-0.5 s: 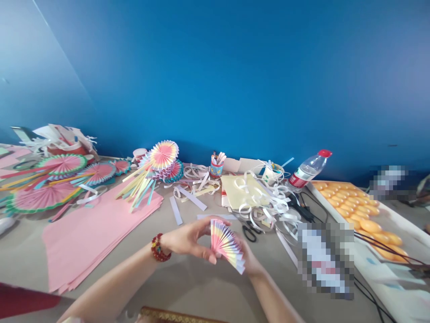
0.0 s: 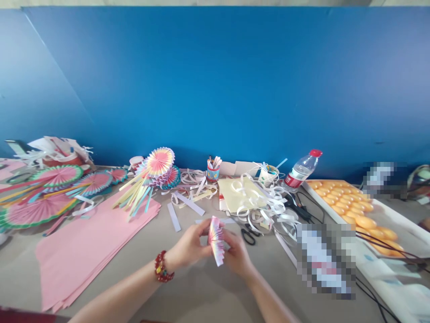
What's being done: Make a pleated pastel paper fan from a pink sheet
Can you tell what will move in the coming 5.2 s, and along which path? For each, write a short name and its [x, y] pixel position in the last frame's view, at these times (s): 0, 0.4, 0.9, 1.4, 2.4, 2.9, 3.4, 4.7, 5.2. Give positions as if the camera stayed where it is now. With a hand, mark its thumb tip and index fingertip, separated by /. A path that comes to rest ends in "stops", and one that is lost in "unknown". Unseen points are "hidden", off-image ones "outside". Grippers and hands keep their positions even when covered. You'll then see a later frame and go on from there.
pleated pink pastel paper fan: [216, 240] [216, 234] [213, 235] [213, 235] [213, 239] [211, 231] [205, 240] stops
left hand: [223, 252]/[224, 224] [219, 244]/[221, 226] [218, 245]/[219, 231] [216, 242]/[219, 233] [213, 241]/[215, 237] [209, 240]/[215, 226] [204, 243]/[206, 238] [197, 240]/[199, 234] [198, 244]/[201, 238]
right hand: [212, 246]/[213, 247] [213, 243]/[213, 243] [214, 241]/[212, 239] [213, 241]/[212, 239] [213, 243]/[212, 235] [219, 237]/[216, 238] [213, 244]/[211, 249] [212, 247]/[213, 247] [215, 247]/[212, 252]

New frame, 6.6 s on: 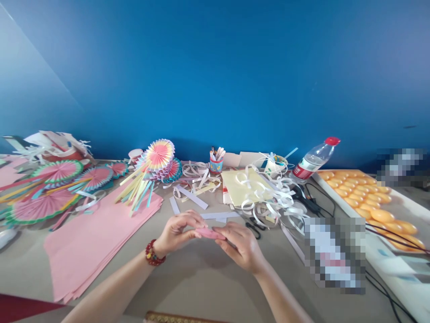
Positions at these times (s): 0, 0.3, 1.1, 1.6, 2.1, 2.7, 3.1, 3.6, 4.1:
pleated pink pastel paper fan: [209, 233] [209, 233] [208, 226] [210, 223] [210, 222] [216, 219] [217, 218] [213, 228] [202, 247]
left hand: [200, 236]/[202, 230] [200, 235]/[202, 229] [197, 243]/[205, 210] [201, 236]/[208, 215] [210, 236]/[215, 231] [223, 234]/[226, 232] [221, 231]/[226, 229] [215, 226]/[222, 218] [211, 245]/[216, 232]
right hand: [220, 240]/[213, 232] [219, 240]/[220, 241] [221, 237]/[224, 247] [221, 236]/[222, 246] [220, 237]/[220, 243] [222, 236]/[226, 249] [224, 234]/[225, 244] [224, 236]/[227, 245] [214, 246]/[218, 251]

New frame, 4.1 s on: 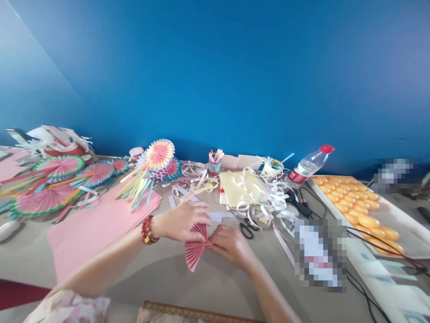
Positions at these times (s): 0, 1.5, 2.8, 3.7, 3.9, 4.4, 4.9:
pleated pink pastel paper fan: [197, 245] [212, 242] [211, 237] [207, 235] [206, 243] [213, 231] [219, 226]
left hand: [205, 243]/[211, 231] [212, 235]/[215, 227] [207, 228]/[214, 228] [205, 231]/[212, 225] [207, 231]/[210, 229] [205, 226]/[208, 226] [213, 225]/[215, 226]
right hand: [208, 244]/[212, 248] [214, 232]/[213, 235] [210, 240]/[211, 226] [220, 231]/[215, 231] [219, 231]/[216, 233] [217, 228]/[217, 211] [218, 225]/[218, 224]

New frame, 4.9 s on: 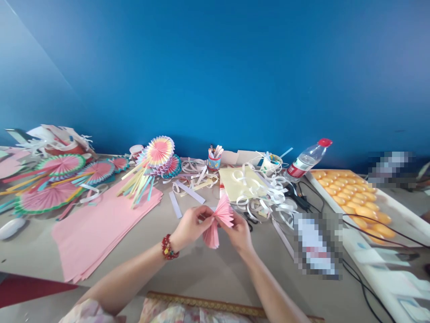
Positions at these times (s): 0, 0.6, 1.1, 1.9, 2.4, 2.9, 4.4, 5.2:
pleated pink pastel paper fan: [219, 219] [221, 221] [225, 219] [231, 227] [235, 225] [234, 226] [192, 199] [192, 195]
white card wound with red thread: [222, 188] [222, 188] [222, 188] [222, 188] [222, 188] [222, 188] hidden [230, 137]
left hand: [213, 218]/[216, 219] [213, 218]/[218, 219] [219, 219]/[219, 222] [214, 219]/[214, 224] [215, 222]/[216, 225] [216, 218]/[215, 224] [189, 199]/[189, 204] [188, 199]/[187, 202]
right hand: [218, 218]/[219, 217] [221, 220]/[221, 217] [228, 225]/[224, 222] unknown

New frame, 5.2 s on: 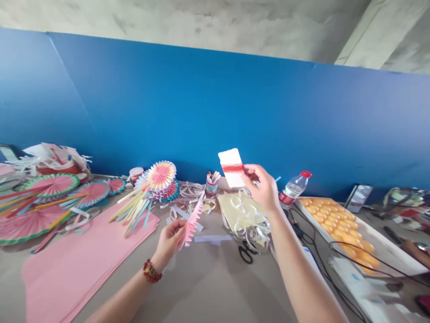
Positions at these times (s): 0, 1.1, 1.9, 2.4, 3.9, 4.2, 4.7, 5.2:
pleated pink pastel paper fan: [193, 222] [175, 216] [190, 224] [192, 224] [194, 240] [202, 253] [202, 245] [202, 238]
white card wound with red thread: [232, 169] [232, 210] stops
piece of thin red thread: hidden hidden hidden hidden hidden [227, 268] [221, 291] [218, 252]
left hand: [189, 226]/[187, 230] [172, 216]/[172, 215] [183, 225]/[184, 226] [188, 225]/[188, 228] [199, 243]/[202, 242] [210, 258]/[214, 257] unknown
right hand: [243, 175]/[243, 170] [241, 208]/[237, 207] [208, 212]/[205, 215] [219, 219]/[218, 220] [231, 256]/[231, 261] [238, 275]/[235, 279] [232, 304]/[225, 302] [222, 256]/[221, 259]

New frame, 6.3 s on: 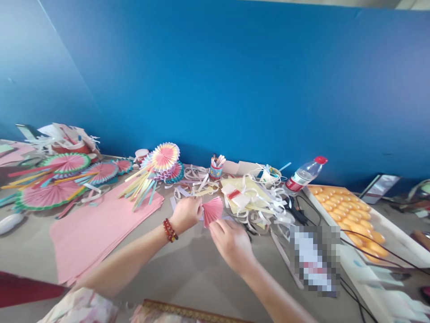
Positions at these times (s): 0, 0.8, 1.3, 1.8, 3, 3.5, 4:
pleated pink pastel paper fan: [212, 211] [214, 254] [201, 200] [202, 202] [209, 236] [215, 230] hidden
piece of thin red thread: [207, 221] [211, 224] [208, 211] [205, 216] [211, 211] [210, 217] [210, 218]
left hand: [199, 206]/[199, 208] [203, 233]/[202, 241] [199, 203]/[202, 207] [201, 202]/[201, 210] [198, 220]/[198, 226] [208, 221]/[207, 228] unknown
right hand: [215, 226]/[216, 234] [219, 212]/[217, 215] [218, 217]/[212, 216] [215, 223]/[213, 227] [222, 204]/[218, 209] [216, 216]/[214, 222] [218, 223]/[217, 230]

